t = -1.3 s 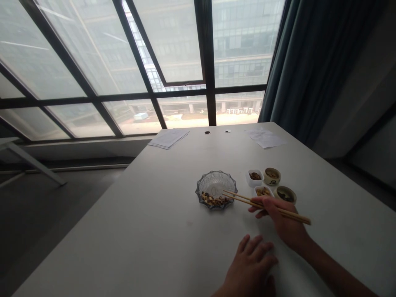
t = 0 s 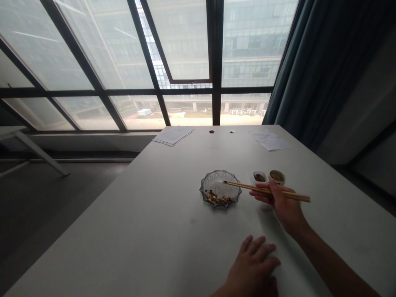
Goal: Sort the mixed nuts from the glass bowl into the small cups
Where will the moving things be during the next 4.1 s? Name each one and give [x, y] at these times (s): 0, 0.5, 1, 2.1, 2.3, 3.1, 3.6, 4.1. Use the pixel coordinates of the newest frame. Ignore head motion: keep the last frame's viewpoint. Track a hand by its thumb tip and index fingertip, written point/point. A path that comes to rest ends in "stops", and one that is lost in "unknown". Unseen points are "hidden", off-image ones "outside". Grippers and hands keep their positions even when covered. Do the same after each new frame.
pair of wooden chopsticks: [267, 191] [369, 225] [349, 230] [243, 196] [238, 194] [236, 195] [239, 196] [240, 197]
small dark nut: [225, 181] [290, 189] hidden hidden hidden hidden hidden hidden
left hand: [280, 284]/[282, 267] [277, 282]/[281, 266] [272, 280]/[281, 265] [280, 283]/[282, 266] stops
right hand: [269, 179]/[258, 186] [365, 209]/[344, 210] [346, 218]/[330, 217] [242, 188]/[235, 194] [234, 185]/[229, 193] [232, 187]/[227, 195] [234, 190]/[231, 198] [236, 189]/[231, 194]

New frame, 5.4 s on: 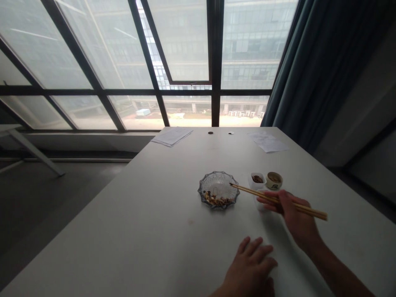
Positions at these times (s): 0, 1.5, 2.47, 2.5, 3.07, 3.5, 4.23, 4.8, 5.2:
pair of wooden chopsticks: [279, 201] [350, 237] [229, 194] [229, 194] [230, 193] [284, 195] [353, 234] [376, 243] [379, 244]
small dark nut: hidden hidden hidden hidden [205, 190] [233, 181] [287, 196] [298, 200] hidden
right hand: [278, 191]/[267, 194] [346, 224]/[323, 218] [224, 189]/[220, 198] [224, 189]/[220, 198] [227, 185]/[221, 192] [285, 184]/[269, 189] [356, 222]/[335, 220] [374, 230]/[354, 229] [380, 230]/[357, 228]

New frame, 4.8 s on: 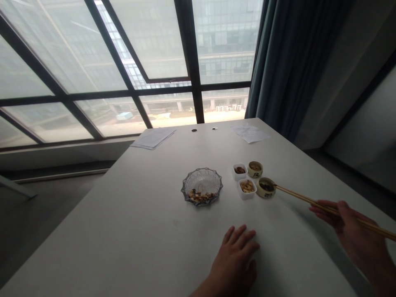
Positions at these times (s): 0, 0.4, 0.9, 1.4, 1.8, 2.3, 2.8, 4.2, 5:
pair of wooden chopsticks: [337, 212] [338, 213] [280, 199] [216, 192] [215, 188] [213, 190] [220, 185] [309, 206] [213, 190]
right hand: [334, 201]/[321, 203] [338, 201]/[322, 202] [278, 190]/[266, 192] [210, 186]/[209, 195] [210, 181]/[208, 189] [207, 184]/[206, 193] [215, 176]/[213, 183] [306, 193]/[290, 194] [208, 182]/[208, 188]

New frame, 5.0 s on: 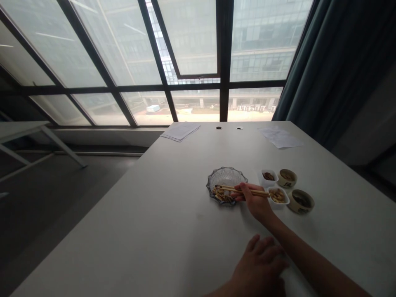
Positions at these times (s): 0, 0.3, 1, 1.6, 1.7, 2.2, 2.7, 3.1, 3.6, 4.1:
pair of wooden chopsticks: [243, 191] [243, 193] [244, 192] [244, 193] [244, 193] [246, 192] [249, 192] [310, 192] outside [335, 222]
small dark nut: hidden hidden hidden hidden hidden [220, 188] [221, 186] [247, 172] [307, 203] hidden
right hand: [239, 182]/[235, 188] [241, 183]/[236, 190] [242, 185]/[236, 190] [243, 185]/[237, 190] [244, 184]/[238, 190] [243, 184]/[238, 190] [247, 183]/[242, 189] [312, 179]/[295, 183] [390, 230]/[370, 229] [332, 207]/[312, 207]

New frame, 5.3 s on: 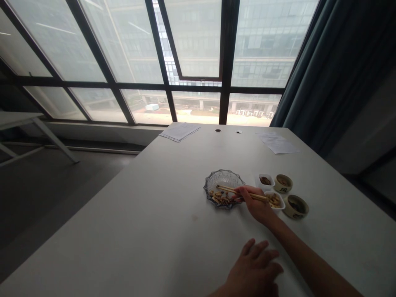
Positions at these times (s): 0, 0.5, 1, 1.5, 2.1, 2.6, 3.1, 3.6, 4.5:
pair of wooden chopsticks: [243, 194] [244, 194] [245, 193] [258, 194] [380, 253] outside [370, 243] [255, 201] [273, 201]
small dark nut: [218, 186] [218, 187] [218, 187] [223, 183] [298, 205] hidden hidden hidden hidden
right hand: [239, 186]/[234, 191] [242, 187]/[236, 191] [244, 184]/[238, 191] [258, 185]/[250, 191] [378, 237]/[355, 234] [395, 249]/[373, 246] [362, 225]/[342, 222] [250, 193]/[244, 201] [272, 190]/[262, 196]

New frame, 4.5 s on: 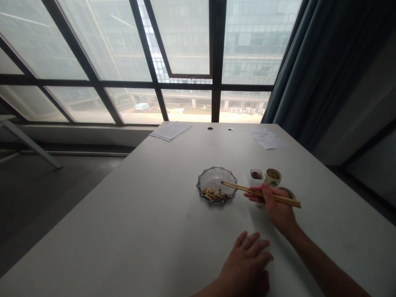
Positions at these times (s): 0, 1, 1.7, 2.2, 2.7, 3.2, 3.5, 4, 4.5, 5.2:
pair of wooden chopsticks: [262, 194] [351, 239] [253, 207] [241, 204] [293, 190] [310, 184] [300, 186] [238, 192] [239, 193] [266, 180]
small dark nut: [223, 182] [288, 195] hidden hidden hidden hidden hidden hidden hidden hidden
small tan nut: hidden hidden hidden [221, 190] [255, 165] [274, 171] hidden hidden hidden hidden
right hand: [261, 184]/[252, 190] [350, 224]/[332, 223] [250, 200]/[242, 205] [238, 196]/[233, 206] [288, 180]/[278, 182] [307, 171]/[299, 179] [294, 173]/[284, 178] [231, 186]/[230, 199] [231, 187]/[228, 197] [259, 169]/[251, 174]

